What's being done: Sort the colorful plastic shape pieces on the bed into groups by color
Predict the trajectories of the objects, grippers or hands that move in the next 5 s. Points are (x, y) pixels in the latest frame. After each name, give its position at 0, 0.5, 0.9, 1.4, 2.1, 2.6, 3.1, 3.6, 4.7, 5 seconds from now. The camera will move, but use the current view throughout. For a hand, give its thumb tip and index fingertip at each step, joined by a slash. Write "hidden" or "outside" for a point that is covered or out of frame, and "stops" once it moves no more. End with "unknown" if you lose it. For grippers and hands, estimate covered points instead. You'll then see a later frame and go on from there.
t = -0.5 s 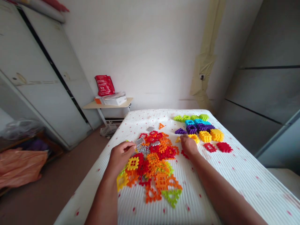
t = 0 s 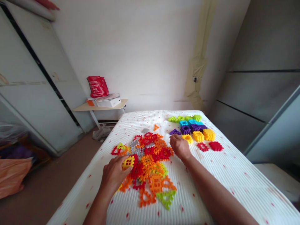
yellow window square piece: (128, 162) (152, 140) (158, 138) (163, 139) (209, 132) stops
pile of mixed plastic shapes: (148, 164) (148, 164) (148, 164) (148, 164) (148, 164) (148, 164) (143, 163) (143, 152) (146, 155) (145, 155)
left hand: (129, 166)/(130, 157) (153, 143)/(150, 135) (157, 140)/(155, 133) (160, 141)/(156, 136) (156, 143)/(156, 140) (145, 137)/(145, 133) (123, 199)/(124, 167) (134, 173)/(131, 155) (133, 180)/(138, 165) (130, 178)/(134, 164)
right hand: (172, 140)/(171, 142) (167, 144)/(163, 140) (164, 145)/(162, 138) (165, 143)/(166, 136) (199, 135)/(201, 134) (197, 132)/(198, 129) (167, 222)/(153, 185) (151, 189)/(144, 166) (168, 171)/(165, 167) (164, 169)/(160, 157)

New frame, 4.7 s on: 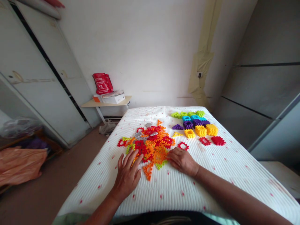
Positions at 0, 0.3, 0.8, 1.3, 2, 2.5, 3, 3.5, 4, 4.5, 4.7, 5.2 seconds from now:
yellow square frame piece: hidden hidden hidden hidden (165, 162) (191, 131) stops
left hand: (137, 168)/(142, 155) (135, 166)/(138, 154) (127, 153)/(125, 143) (119, 144)/(114, 138) (120, 145)/(115, 139) unknown
right hand: (170, 161)/(167, 158) (166, 159)/(163, 149) (167, 155)/(163, 144) (177, 157)/(168, 151) (170, 171)/(165, 159) (187, 134)/(190, 130) (189, 133)/(193, 131) (186, 133)/(192, 131) (187, 134)/(191, 129) (187, 134)/(192, 129) (187, 134)/(192, 129) (184, 135)/(187, 128)

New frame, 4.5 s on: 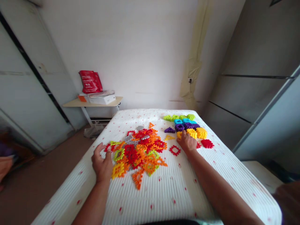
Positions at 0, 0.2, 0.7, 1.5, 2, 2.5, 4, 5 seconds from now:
yellow lattice square piece: (118, 170) (118, 170) (117, 169) (123, 164) (156, 139) (159, 141) (192, 131) (192, 131)
left hand: (109, 150)/(102, 143) (107, 151)/(106, 145) (117, 171)/(116, 164) (121, 165)/(116, 165) (152, 137)/(150, 136) (154, 140)/(152, 141) (142, 140)/(141, 136) (155, 149)/(158, 150)
right hand: (179, 138)/(184, 132) (179, 137)/(184, 133) (176, 139)/(179, 131) (169, 144)/(168, 139) (164, 147)/(164, 139) (159, 149)/(162, 139) (191, 133)/(194, 132) (161, 147)/(163, 145)

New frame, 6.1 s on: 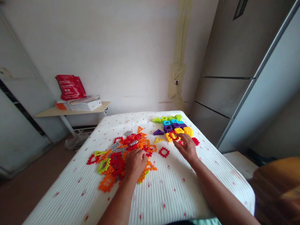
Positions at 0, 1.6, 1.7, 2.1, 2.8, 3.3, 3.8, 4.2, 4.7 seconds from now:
red square piece with round hole: (164, 152) (166, 149) (171, 147) (174, 146) stops
red patterned square piece: (177, 139) (183, 143) stops
right hand: (175, 141)/(175, 137) (167, 153)/(169, 147) (171, 150)/(173, 145) (174, 148)/(177, 147) (163, 152)/(161, 150) (157, 150)/(157, 151) (155, 150)/(156, 152) (159, 145)/(158, 146) (155, 151)/(153, 149)

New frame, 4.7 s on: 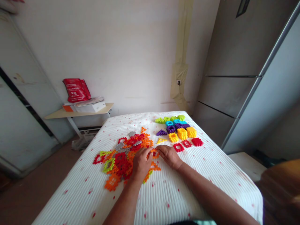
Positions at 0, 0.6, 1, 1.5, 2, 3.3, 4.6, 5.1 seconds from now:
orange square frame piece: (154, 153) (155, 153) (180, 147) (204, 153) hidden (205, 153) stops
left hand: (150, 153)/(153, 149) (150, 151)/(150, 150) (148, 151)/(149, 149) (149, 151)/(149, 149) (149, 151)/(150, 149) (148, 151)/(149, 149) (147, 151)/(149, 147) (144, 149)/(144, 143)
right hand: (158, 151)/(156, 149) (153, 157)/(155, 149) (178, 150)/(179, 145) (204, 155)/(207, 156) (192, 147)/(188, 146) (180, 150)/(181, 151) (155, 153)/(157, 145) (154, 157)/(152, 150)

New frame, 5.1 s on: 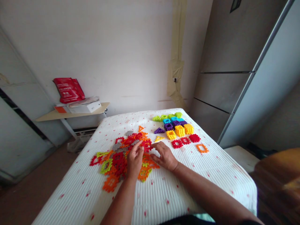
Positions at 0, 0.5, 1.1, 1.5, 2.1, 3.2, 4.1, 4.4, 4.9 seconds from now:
red window square piece: (146, 146) (148, 149) (151, 156) (157, 148) (192, 135) hidden hidden (196, 137) (196, 137)
red cutout square piece: hidden hidden hidden hidden hidden (143, 151) (143, 151) (144, 148) (148, 146)
left hand: (142, 147)/(142, 141) (144, 149)/(142, 141) (147, 150)/(145, 144) (146, 150)/(143, 140) (147, 148)/(142, 138) (131, 148)/(135, 145) (138, 151)/(139, 150) (139, 148)/(140, 146) (142, 148)/(141, 142)
right hand: (152, 155)/(150, 149) (157, 152)/(152, 147) (154, 162)/(149, 149) (159, 154)/(156, 142) (186, 142)/(185, 136) (185, 139)/(184, 136) (182, 138)/(180, 139) (180, 139)/(178, 140) (153, 149)/(152, 146)

